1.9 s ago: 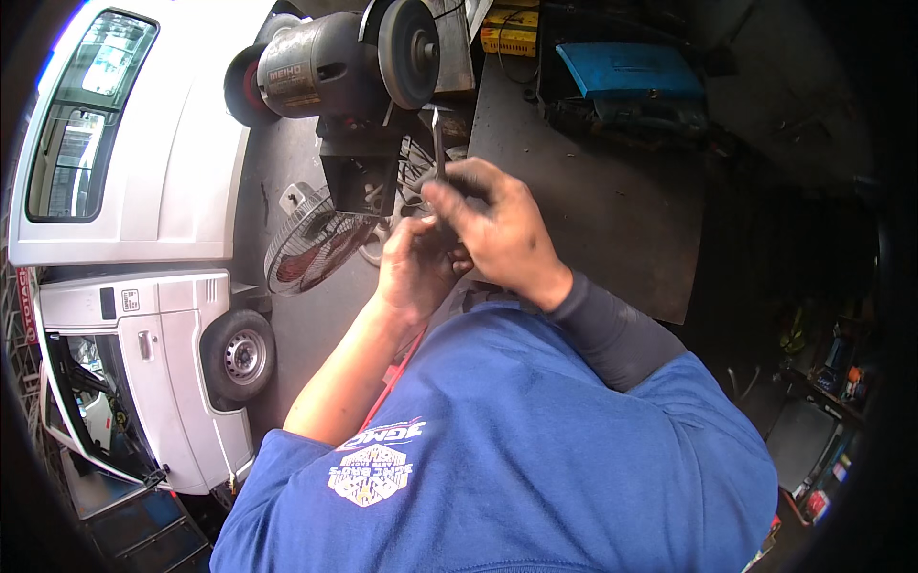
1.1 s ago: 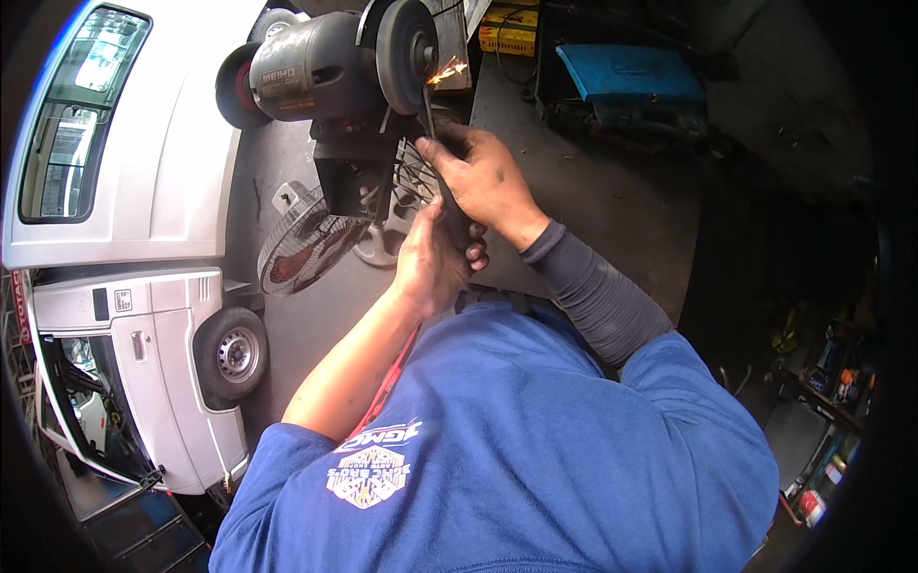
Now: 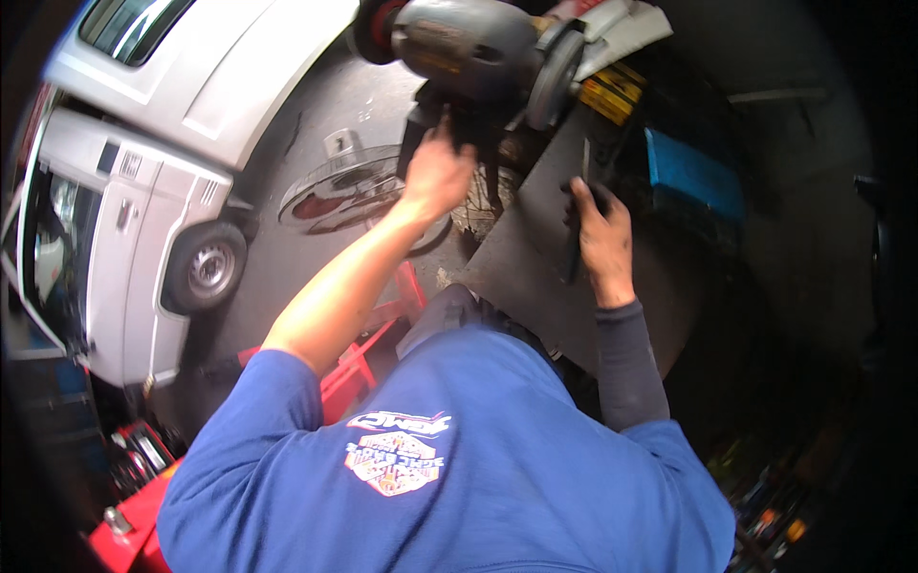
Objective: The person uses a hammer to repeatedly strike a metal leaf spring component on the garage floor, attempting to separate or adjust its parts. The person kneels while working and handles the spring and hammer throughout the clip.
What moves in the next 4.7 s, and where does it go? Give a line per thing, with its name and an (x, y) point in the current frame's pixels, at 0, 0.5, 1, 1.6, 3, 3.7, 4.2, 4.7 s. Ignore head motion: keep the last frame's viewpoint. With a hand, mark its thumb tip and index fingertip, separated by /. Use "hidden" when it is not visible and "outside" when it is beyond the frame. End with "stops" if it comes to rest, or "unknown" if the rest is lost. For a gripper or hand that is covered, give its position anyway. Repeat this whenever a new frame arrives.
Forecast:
black-handled flat screwdriver: (578, 212) (552, 280) (536, 287) (366, 203) (188, 257) (147, 367) (158, 426) (147, 418)
left hand: (470, 146)/(440, 108) (450, 142)/(431, 119) (310, 321)/(309, 328) (266, 302)/(273, 309) (299, 346)/(305, 350) (269, 383)/(278, 385) (250, 416)/(258, 413) (205, 504)/(206, 503)
right hand: (577, 182)/(570, 194) (541, 257)/(541, 271) (524, 284)/(523, 283) (360, 215)/(376, 205) (190, 259)/(192, 259) (149, 366)/(149, 363) (156, 424)/(158, 421) (147, 418)/(150, 415)

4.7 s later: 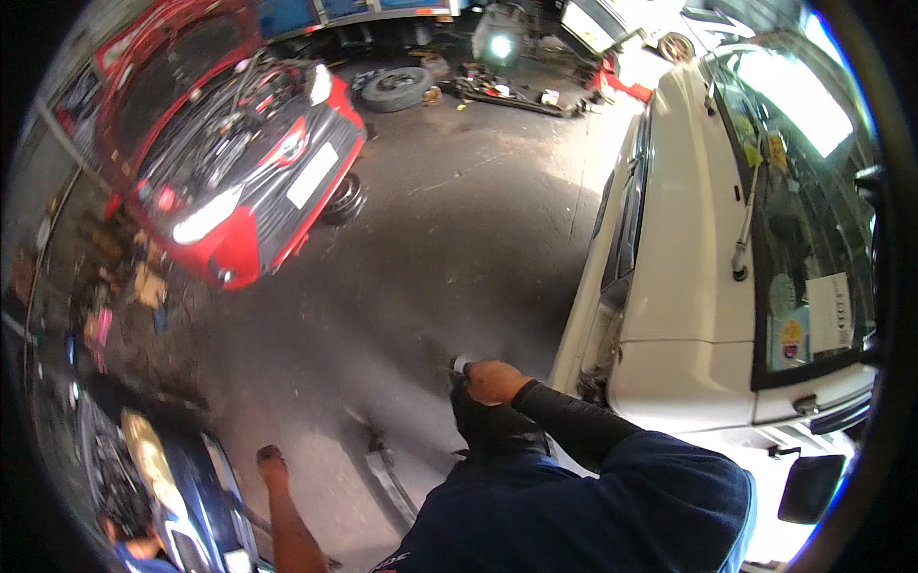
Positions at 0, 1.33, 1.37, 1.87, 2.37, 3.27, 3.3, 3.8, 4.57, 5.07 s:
black-handled flat screwdriver: (465, 371) (603, 140) (606, 134) (648, 98) (695, 154) (770, 158) (772, 162) (782, 169) (742, 102) (721, 75)
left hand: (280, 454)/(281, 452) (509, 84)/(505, 88) (517, 83)/(512, 87) (569, 88)/(562, 91) (653, 71)/(649, 71) (711, 119)/(704, 120) (717, 118)/(710, 120) (739, 111)/(734, 113) (724, 82)/(721, 85) (694, 73)/(692, 74)
right hand: (474, 385)/(477, 382) (602, 138)/(604, 146) (603, 131)/(606, 139) (644, 96)/(643, 102) (691, 150)/(687, 151) (766, 153)/(766, 159) (769, 159)/(769, 163) (777, 165)/(779, 169) (757, 116)/(758, 119) (719, 75)/(720, 76)

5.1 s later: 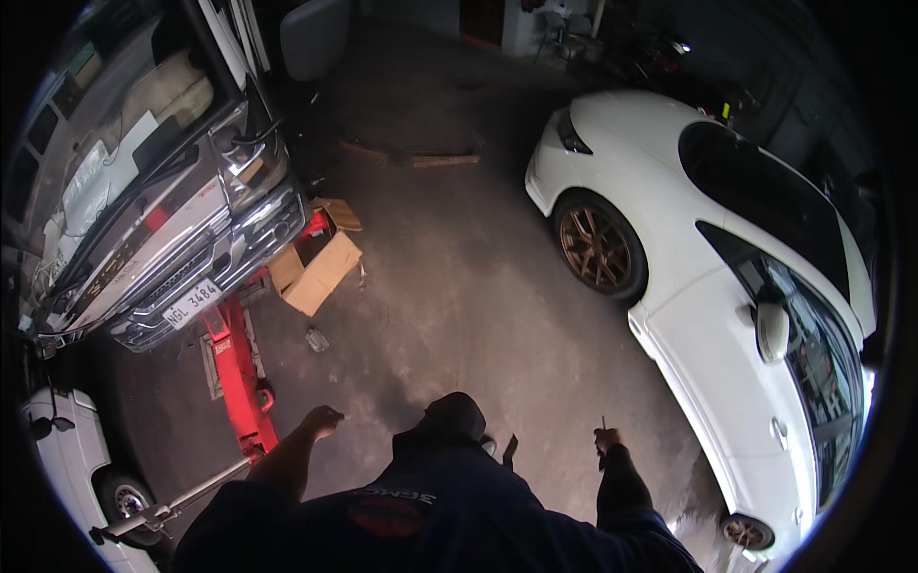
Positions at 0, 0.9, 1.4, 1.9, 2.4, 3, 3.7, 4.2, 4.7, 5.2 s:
black-handled flat screwdriver: (602, 441) (562, 217) (419, 78) (357, 57) (327, 89) (327, 135) (331, 139) stops
steel sledge hammer with metal handle: hidden hidden (342, 137) (342, 137) (342, 137) (342, 137) (352, 136) (333, 113) (327, 98) (332, 109)
left hand: (333, 420)/(333, 417) (376, 220)/(379, 222) (371, 142)/(371, 150) (362, 53)/(353, 62) (325, 88)/(325, 90) (327, 130)/(329, 133) (334, 133)/(336, 137) (338, 133)/(339, 139) stops
right hand: (592, 437)/(592, 441) (554, 217)/(555, 223) (415, 75)/(414, 79) (353, 58)/(351, 58) (343, 93)/(348, 95) (350, 140)/(346, 140) (355, 139)/(354, 139) (335, 113)/(341, 114) (331, 108)/(332, 108) (334, 109)/(341, 109)

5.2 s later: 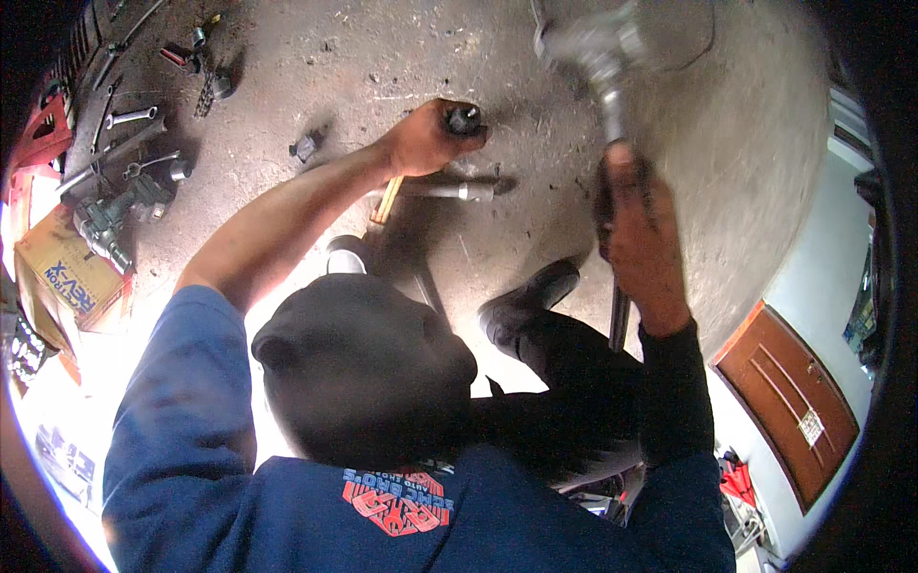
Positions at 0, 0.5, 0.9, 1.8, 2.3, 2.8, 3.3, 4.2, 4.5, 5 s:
black-handled flat screwdriver: (460, 122) (449, 131) (460, 122) (449, 126) (454, 129) (455, 135) (439, 106) (457, 145) (460, 137) (418, 131)
steel sledge hammer with metal handle: (617, 150) (557, 199) (632, 165) (535, 207) (535, 190) (837, 279) (649, 152) (812, 366) (556, 162) (510, 256)
left hand: (476, 143)/(470, 136) (472, 145)/(456, 139) (482, 145)/(472, 140) (463, 146)/(461, 137) (475, 151)/(469, 141) (475, 154)/(468, 145) (464, 125)/(454, 124) (473, 163)/(472, 149) (479, 158)/(470, 133) (458, 154)/(448, 137)
right hand: (621, 164)/(607, 204) (553, 198)/(554, 208) (617, 171)/(605, 205) (523, 199)/(528, 221) (523, 187)/(526, 219) unknown

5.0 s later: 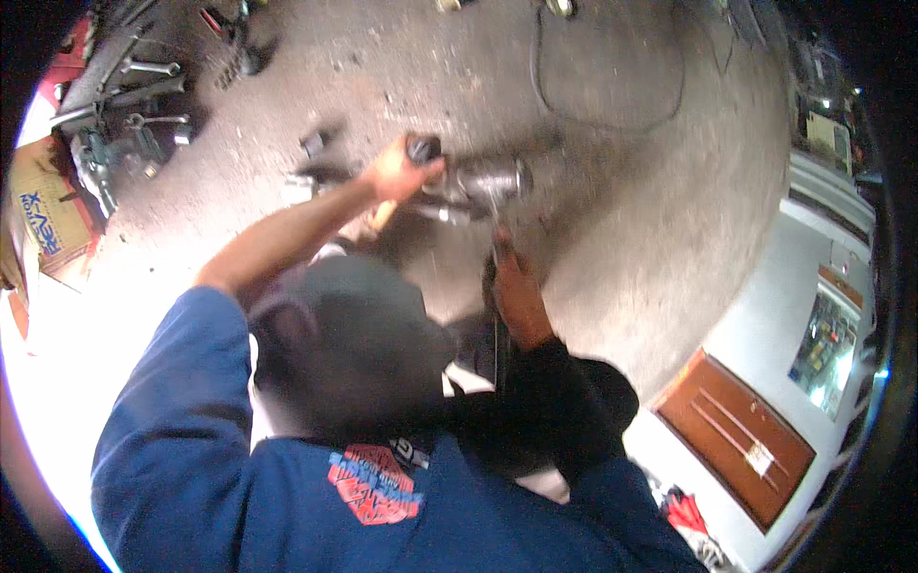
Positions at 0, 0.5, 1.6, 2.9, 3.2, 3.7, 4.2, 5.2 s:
black-handled flat screwdriver: (423, 150) (458, 172) (464, 176) (468, 191) (454, 146) (452, 147) (448, 237) (460, 218)
steel sledge hammer with metal handle: (502, 255) (589, 255) (758, 305) (510, 272) (596, 194) (494, 264) (476, 265) (544, 306)
left hand: (456, 175)/(446, 161) (469, 187)/(466, 172) (473, 189)/(466, 180) (479, 214)/(471, 198) (462, 160)/(454, 148) (467, 162)/(463, 160) (458, 247)/(467, 232) (459, 235)/(467, 214)
right hand: (502, 228)/(494, 238) (595, 242)/(551, 235) (803, 319)/(756, 280) (561, 275)/(545, 266) (608, 170)/(579, 211) (492, 227)/(488, 250) (475, 235)/(472, 254) (533, 304)/(513, 309)

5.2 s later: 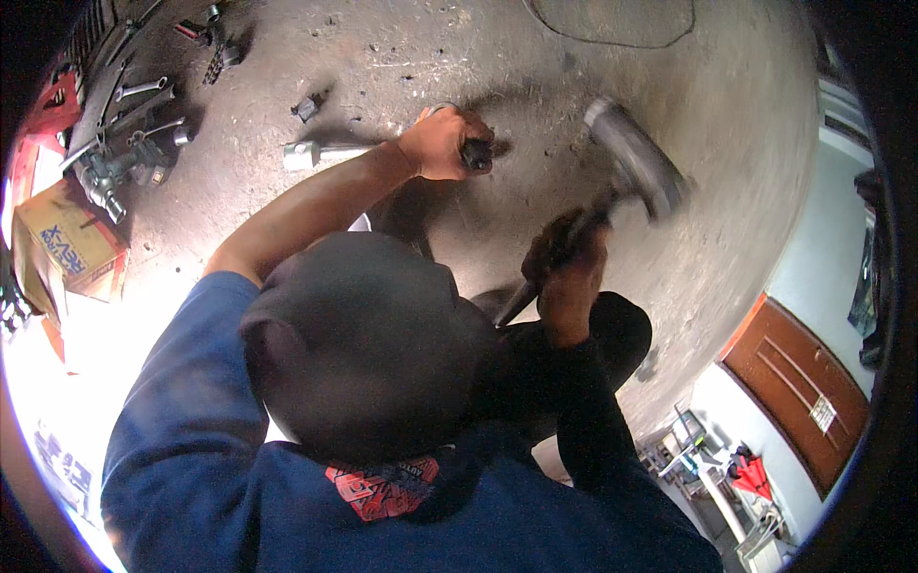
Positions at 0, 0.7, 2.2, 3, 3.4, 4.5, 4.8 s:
black-handled flat screwdriver: (472, 150) (470, 137) (471, 165) (470, 138) (469, 122) (450, 117) (469, 113)
steel sledge hammer with metal handle: (581, 232) (520, 228) (597, 225) (514, 206) (530, 205) (536, 208) (704, 254)
left hand: (475, 169)/(479, 145) (482, 153)/(481, 135) (465, 187)/(492, 154) (484, 134)/(482, 120) (483, 140)/(481, 128) (470, 128)/(465, 113) (481, 131)/(473, 110)
right hand: (568, 231)/(545, 240) (495, 245)/(515, 243) (611, 221)/(579, 233) (499, 210)/(506, 207) (504, 199)/(507, 196) (517, 185)/(525, 187) (704, 286)/(650, 234)

